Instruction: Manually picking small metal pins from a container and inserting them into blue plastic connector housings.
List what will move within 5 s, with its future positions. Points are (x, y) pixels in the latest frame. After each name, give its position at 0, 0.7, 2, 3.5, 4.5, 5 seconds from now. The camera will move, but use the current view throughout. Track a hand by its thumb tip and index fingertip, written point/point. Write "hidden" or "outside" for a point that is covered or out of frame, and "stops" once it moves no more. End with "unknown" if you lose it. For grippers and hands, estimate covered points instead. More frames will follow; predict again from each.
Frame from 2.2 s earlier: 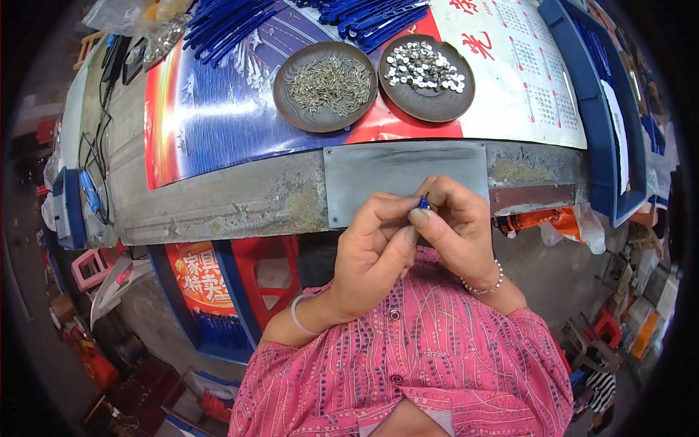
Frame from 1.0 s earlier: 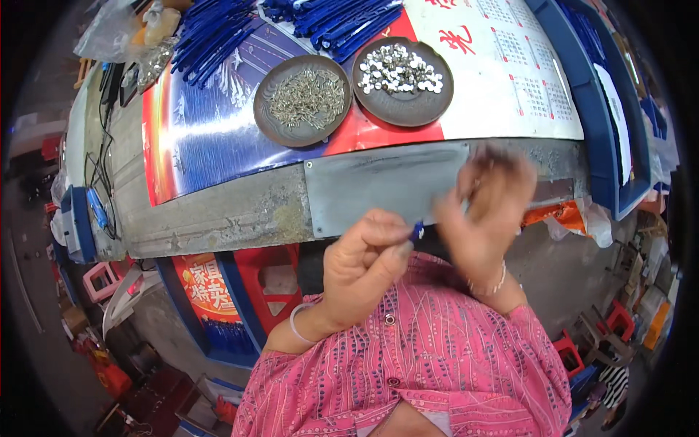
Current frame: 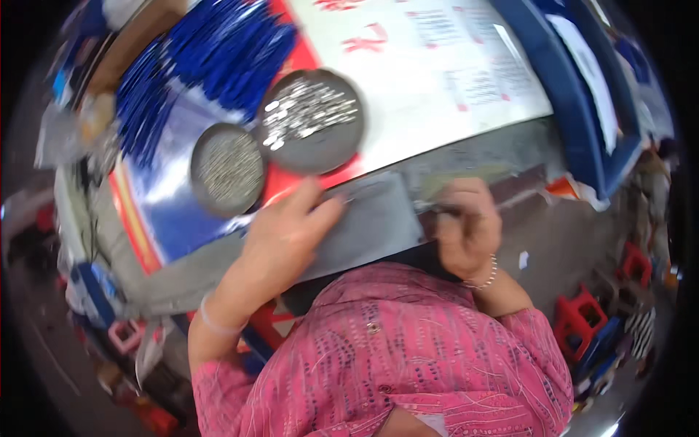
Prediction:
blue plastic connector housing: (341, 201) hidden (327, 269) (341, 277) (325, 274) (319, 282)
left hand: (316, 223)/(334, 203) (299, 224)/(310, 210) (330, 288)/(319, 272) (339, 292)/(329, 284) (326, 293)/(316, 280) (319, 294)/(307, 276)
right hand: (440, 211)/(444, 201) (399, 222)/(413, 212) (319, 281)/(329, 272) (341, 270)/(346, 270) (325, 276)/(328, 274) (311, 285)/(324, 276)

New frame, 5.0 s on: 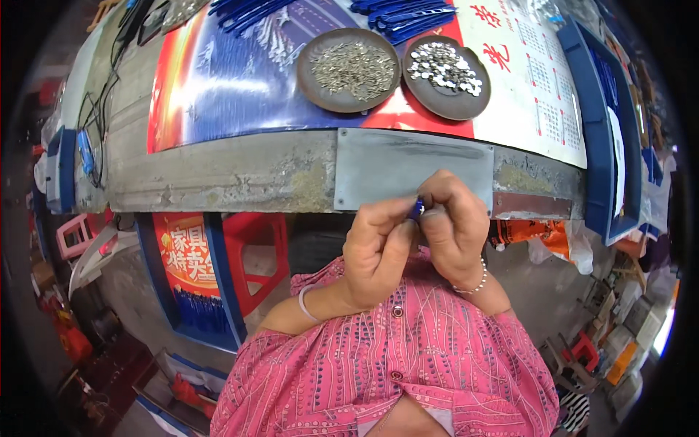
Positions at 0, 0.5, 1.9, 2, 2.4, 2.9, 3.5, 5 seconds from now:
blue plastic connector housing: (417, 209) (401, 218) (191, 304) (189, 295) hidden hidden hidden hidden
blue plastic connector housing: hidden hidden hidden hidden hidden (293, 1) (297, 2) (321, 186)
left hand: (403, 225)/(406, 198) (385, 238)/(386, 217) (192, 302)/(190, 300) (193, 297)/(190, 294) (149, 255)/(145, 245) (294, 8)/outside (297, 6)/(289, 1) (318, 200)/(315, 184)
right hand: (421, 204)/(422, 206) (400, 224)/(409, 216) (310, 222)/(317, 222) (330, 220)/(338, 220) (415, 190)/(413, 184) (441, 192)/(440, 184) (433, 194)/(435, 184) (364, 76)/(362, 59)

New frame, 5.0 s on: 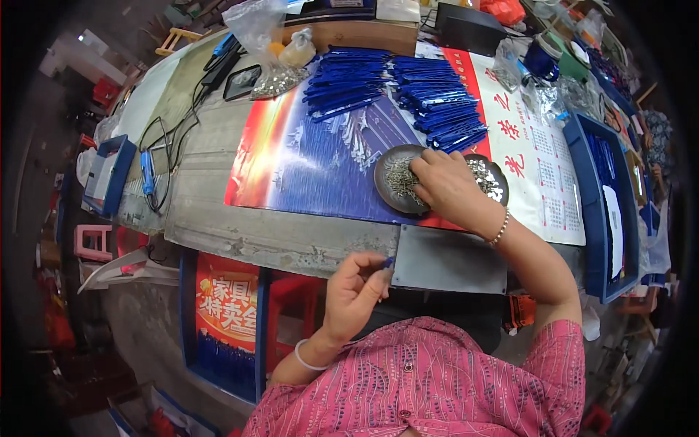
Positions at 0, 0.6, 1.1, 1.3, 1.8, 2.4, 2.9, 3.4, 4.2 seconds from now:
blue plastic connector housing: (387, 263) (388, 263) (393, 266) (396, 266) (399, 268) (416, 274) (411, 273) (431, 281) (434, 283)
thin metal pin: hidden hidden hidden hidden hidden hidden (423, 158) (441, 270) hidden
left hand: (384, 273)/(382, 261) (382, 271)/(383, 259) (385, 276)/(386, 263) (387, 276)/(389, 264) (389, 276)/(391, 264) (408, 282)/(410, 270) (403, 281)/(404, 270) (415, 289)/(423, 277) (421, 293)/(430, 285)
right hand: (419, 183)/(418, 170) (418, 167)/(426, 161) (417, 172)/(422, 166) (416, 165)/(424, 161) (429, 159)/(433, 162) (419, 180)/(421, 170) (426, 161)/(428, 163) (443, 264)/(449, 263) (451, 296)/(458, 283)

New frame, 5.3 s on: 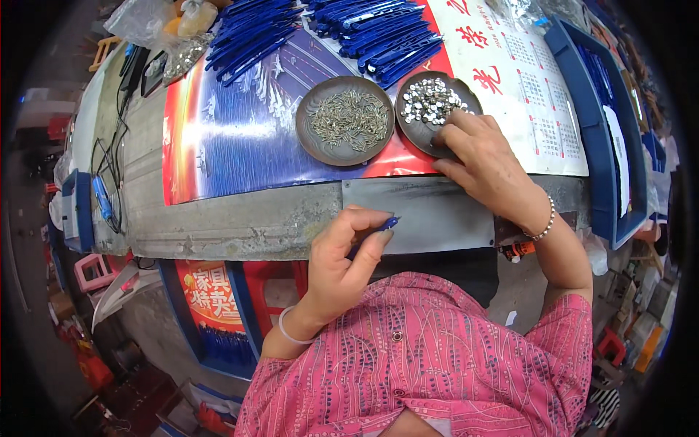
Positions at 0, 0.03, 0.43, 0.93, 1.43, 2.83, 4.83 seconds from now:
blue plastic connector housing: (389, 224) (387, 222) (397, 210) (410, 222) (400, 230) (426, 239) (410, 217)
left hand: (383, 237)/(386, 223) (383, 237)/(385, 221) (391, 230)/(394, 206) (400, 244)/(403, 215) (396, 253)/(392, 229) (413, 256)/(420, 238) (407, 237)/(409, 209)
right hand: (445, 159)/(447, 141) (445, 162)/(449, 145) (434, 227)/(440, 219) (411, 239)/(426, 222) (400, 235)/(411, 224) (423, 248)/(428, 235) (485, 154)/(482, 144)

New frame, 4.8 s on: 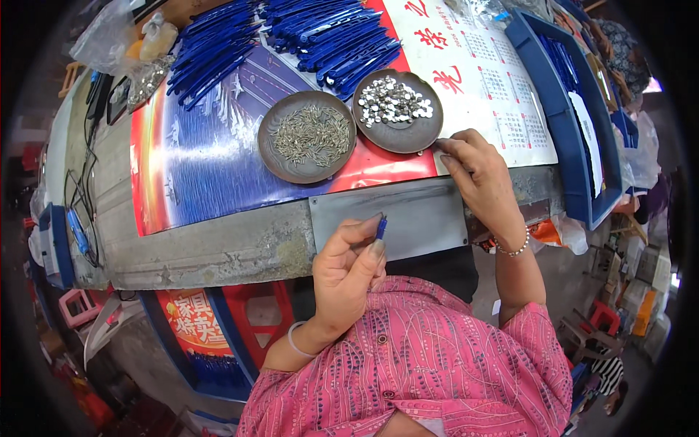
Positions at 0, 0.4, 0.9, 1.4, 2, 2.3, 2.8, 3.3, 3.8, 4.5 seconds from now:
blue plastic connector housing: (381, 227) (379, 229) (378, 232) (378, 231) (380, 233) (383, 231) (384, 231) (383, 230) (390, 217) (384, 211)
small flat-headed metal pin: hidden hidden hidden hidden hidden hidden hidden hidden (426, 183) (402, 205)
left hand: (380, 247)/(379, 220) (377, 247)/(376, 220) (376, 250)/(376, 224) (375, 249)/(376, 223) (377, 251)/(378, 225) (380, 250)/(381, 224) (378, 249)/(378, 223) (381, 249)/(381, 222) (386, 234)/(384, 208) (381, 230)/(381, 202)
right hand: (451, 155)/(447, 145) (426, 151)/(437, 149) (444, 137)/(451, 132) (430, 139)/(440, 138) (440, 137)/(444, 133) (454, 146)/(455, 142) (429, 61)/(429, 60) (449, 92)/(451, 87) (437, 178)/(447, 174) (420, 214)/(415, 199)

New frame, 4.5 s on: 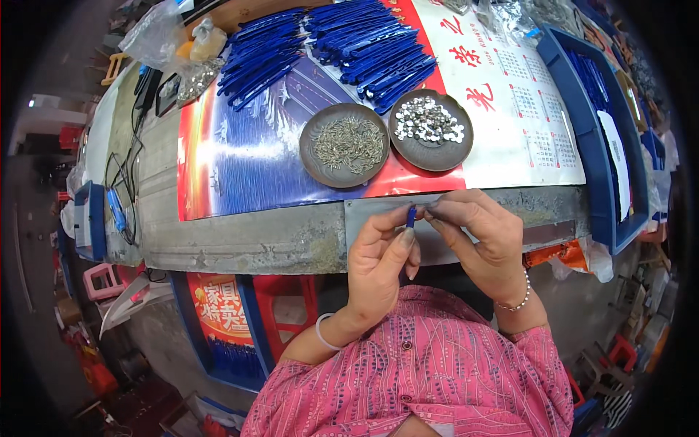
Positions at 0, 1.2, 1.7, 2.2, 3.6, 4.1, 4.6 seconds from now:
blue plastic connector housing: (411, 217) (433, 236) (432, 253) (440, 250) (413, 256) (419, 245) (409, 203)
small flat-headed metal pin: (426, 213) (438, 239) (437, 254) (444, 251) hidden hidden hidden
left hand: (406, 235)/(408, 209) (424, 258)/(426, 230) (421, 267)/(423, 249) (426, 270)/(434, 250) (405, 284)/(398, 269) (400, 261)/(402, 242) (438, 210)/(449, 202)
right hand: (443, 222)/(438, 208) (435, 245)/(449, 230) (432, 255)/(438, 244) (429, 257)/(442, 250) (433, 233)/(463, 182) (471, 226)/(509, 187) (498, 229)/(502, 224)

